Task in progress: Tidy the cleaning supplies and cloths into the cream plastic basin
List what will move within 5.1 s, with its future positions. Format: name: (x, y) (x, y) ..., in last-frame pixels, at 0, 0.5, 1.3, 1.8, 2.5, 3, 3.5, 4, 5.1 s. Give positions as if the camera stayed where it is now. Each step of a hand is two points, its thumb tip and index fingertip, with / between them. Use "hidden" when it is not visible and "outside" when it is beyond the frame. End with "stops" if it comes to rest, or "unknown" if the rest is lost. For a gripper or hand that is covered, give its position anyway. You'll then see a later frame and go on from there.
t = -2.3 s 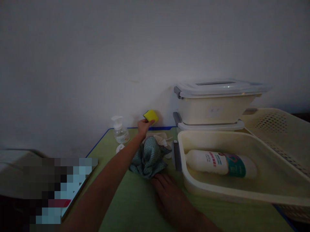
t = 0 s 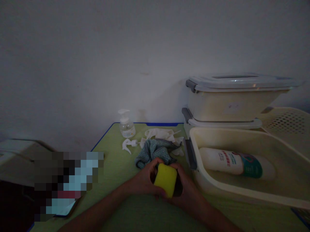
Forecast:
yellow and green sponge: (166, 180) (167, 175) (166, 177) (167, 176) (162, 177) (164, 176) (162, 177) (163, 175) (162, 174)
left hand: (166, 200)/(163, 169) (165, 180)/(171, 157) (163, 173)/(170, 167) (165, 189)/(173, 167) (160, 174)/(171, 163) (163, 170)/(164, 160) (158, 161)/(165, 165) (161, 182)/(168, 169) (163, 176)/(167, 167)
right hand: (163, 196)/(166, 169) (168, 193)/(169, 165) (172, 193)/(162, 168) (172, 190)/(162, 165) (168, 189)/(167, 183) (171, 188)/(163, 178) (170, 188)/(160, 177) (172, 186)/(162, 178) (173, 184)/(166, 187)

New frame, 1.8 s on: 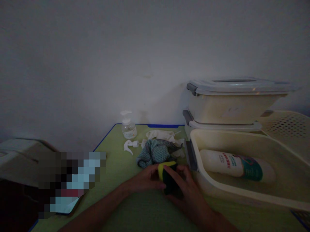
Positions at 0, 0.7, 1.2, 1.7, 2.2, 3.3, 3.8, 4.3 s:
yellow and green sponge: (168, 177) (163, 177) (165, 176) (163, 177) (163, 175) (163, 174) (160, 169) hidden
left hand: (166, 189)/(173, 169) (161, 174)/(171, 164) (164, 171)/(165, 161) (159, 162)/(166, 166) (162, 182)/(169, 170) (163, 176)/(167, 167) (161, 168)/(164, 163) unknown
right hand: (173, 192)/(163, 166) (169, 189)/(168, 183) (171, 189)/(164, 178) (171, 189)/(161, 177) (172, 186)/(163, 178) (173, 185)/(167, 188) (173, 187)/(168, 191) (172, 189)/(164, 189)

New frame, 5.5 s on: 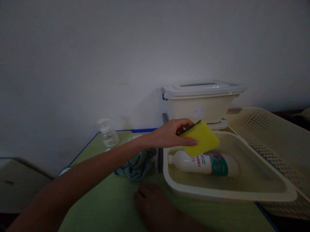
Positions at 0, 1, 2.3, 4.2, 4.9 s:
yellow and green sponge: (200, 138) (227, 147) (228, 187) (234, 193) (233, 187)
left hand: (198, 143)/(197, 132) (221, 149)/(220, 147) (223, 175)/(223, 181) (225, 191)/(237, 197) (210, 191)/(226, 198)
right hand: (141, 202)/(136, 202) (137, 208)/(135, 202) (136, 208)/(135, 204) (133, 209)/(135, 208) (134, 207)/(133, 209)

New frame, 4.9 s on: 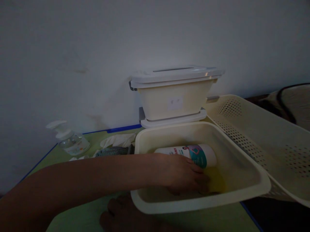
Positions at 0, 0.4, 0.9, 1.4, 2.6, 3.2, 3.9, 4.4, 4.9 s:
yellow and green sponge: (212, 181) (214, 182) (204, 176) (204, 176) (204, 176) (204, 176) hidden hidden hidden
blue-green cleaning cloth: (111, 153) (111, 153) (111, 153) (110, 168) (110, 176) (107, 182) (102, 191) (92, 212) outside
left hand: (189, 191)/(205, 195) (198, 185)/(208, 195) (165, 150)/(175, 150) (103, 172)/(109, 153) (107, 184)/(108, 186) unknown
right hand: (104, 228)/(104, 229) (104, 229)/(108, 223) outside/(104, 226) (110, 230)/(105, 224) (105, 222)/(104, 225) (103, 221)/(99, 230) (107, 204)/(103, 197) (112, 207)/(109, 211) (98, 224)/(71, 216)

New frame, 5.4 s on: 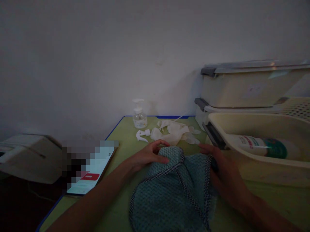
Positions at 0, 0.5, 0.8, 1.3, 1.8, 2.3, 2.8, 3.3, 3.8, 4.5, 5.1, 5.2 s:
blue-green cleaning cloth: (172, 190) (170, 192) (168, 189) (161, 185) (163, 188) (168, 179) (167, 179) (166, 177) (172, 181) (179, 192) (179, 195) (179, 195)
left hand: (169, 163)/(169, 146) (166, 152)/(165, 144) (158, 153)/(160, 140) (144, 142)/(149, 136) (160, 151)/(160, 158) (175, 174)/(172, 150) unknown
right hand: (208, 162)/(197, 147) (191, 169)/(197, 179) (199, 163)/(189, 150) (198, 168)/(191, 155) (197, 176)/(185, 179) (195, 163)/(186, 148) (200, 194)/(185, 165) outside/(198, 202) (219, 207)/(195, 188) (192, 173)/(187, 174) (185, 176)/(176, 159) (183, 177)/(178, 156)

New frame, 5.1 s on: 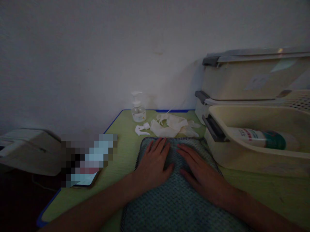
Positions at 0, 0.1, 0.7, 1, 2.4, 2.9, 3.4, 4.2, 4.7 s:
blue-green cleaning cloth: (177, 185) (177, 185) (177, 184) (176, 185) (178, 188) (178, 188) (178, 188) (179, 200) (187, 202)
right hand: (183, 168)/(175, 151) (181, 169)/(177, 149) (178, 171)/(178, 147) (178, 169)/(179, 147) (195, 229)/(187, 188) outside/(200, 200) outside outside unknown

